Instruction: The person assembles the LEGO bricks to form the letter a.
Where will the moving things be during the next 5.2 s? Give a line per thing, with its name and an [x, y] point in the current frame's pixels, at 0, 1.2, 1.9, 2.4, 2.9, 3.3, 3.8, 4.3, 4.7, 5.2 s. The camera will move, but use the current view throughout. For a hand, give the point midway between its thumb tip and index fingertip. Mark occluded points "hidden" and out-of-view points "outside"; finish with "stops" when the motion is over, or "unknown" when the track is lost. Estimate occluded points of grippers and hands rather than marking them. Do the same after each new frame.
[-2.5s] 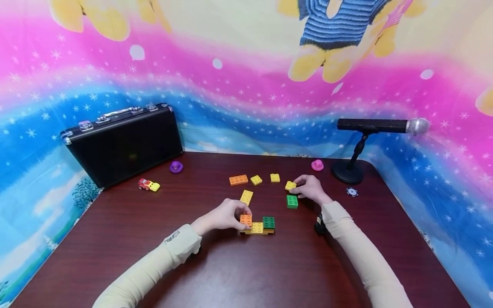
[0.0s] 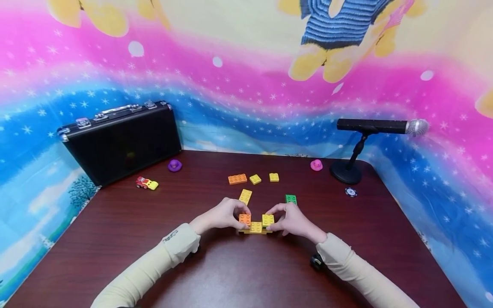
small yellow square brick: [255, 179] [255, 179] [255, 179] [255, 179] [255, 179] [258, 180] [257, 180] [247, 204] [244, 214] [245, 215]
left hand: [245, 221] [245, 221] [246, 218] [248, 185] [252, 178] [253, 180] [253, 181] [243, 205] [240, 215] [243, 218]

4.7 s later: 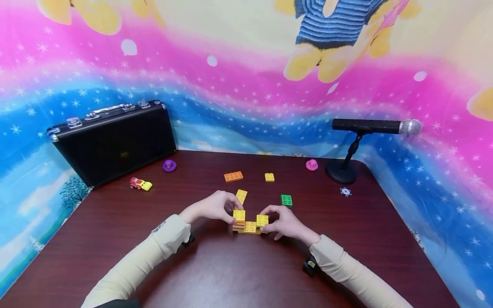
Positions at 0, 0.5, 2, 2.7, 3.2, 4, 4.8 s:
right hand: [256, 223] [256, 223] [256, 223] [256, 223] [256, 223] [269, 180] [264, 178]

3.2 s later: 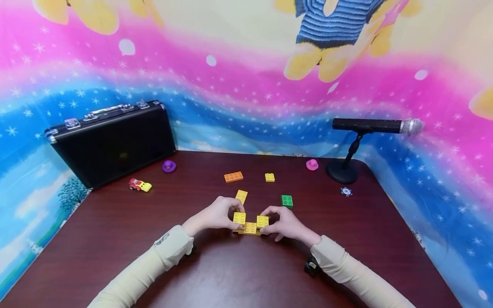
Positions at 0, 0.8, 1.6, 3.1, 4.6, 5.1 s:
small yellow square brick: [270, 177] [270, 177] [268, 177] [263, 218] stops
right hand: [256, 224] [269, 180] [265, 178] [258, 219] stops

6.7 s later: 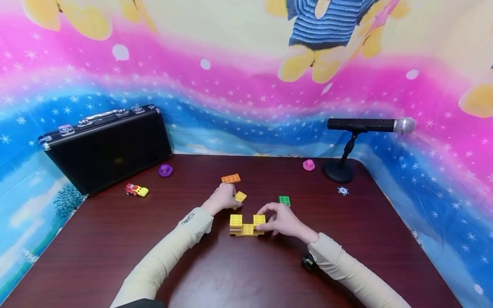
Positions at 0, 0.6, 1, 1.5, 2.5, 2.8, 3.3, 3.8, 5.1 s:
long yellow brick: [239, 198] [247, 205] [249, 217] stops
left hand: [234, 202] [242, 206] [244, 219] [245, 220] [245, 221] [245, 221] [245, 221] [237, 220] [225, 182]

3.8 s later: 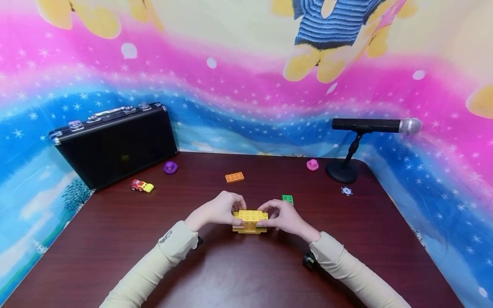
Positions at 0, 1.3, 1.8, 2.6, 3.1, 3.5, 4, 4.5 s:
long orange brick: [234, 177] [234, 177] [235, 176] [245, 183] [249, 210] stops
left hand: [240, 217] [229, 180] [227, 177] [235, 186] [238, 211] [239, 213] stops

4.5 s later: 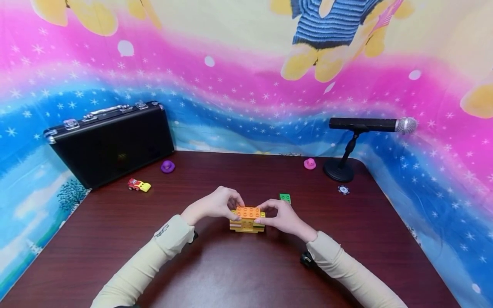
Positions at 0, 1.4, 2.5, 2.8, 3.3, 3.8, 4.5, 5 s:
long orange brick: [248, 212] [253, 205] [254, 204] [255, 204] [255, 204] [254, 203] [255, 190] [253, 181]
yellow, orange and green LEGO assembly: [247, 222] [249, 218] [250, 218] [249, 218] [249, 218] [249, 217] [249, 203] [248, 193]
left hand: [237, 214] [243, 217] [245, 217] [246, 219] [245, 218] [247, 219] [246, 204] [245, 193]
right hand: [252, 215] [254, 212] [284, 191] [281, 197] [275, 200] [273, 201] [275, 197] [272, 202]

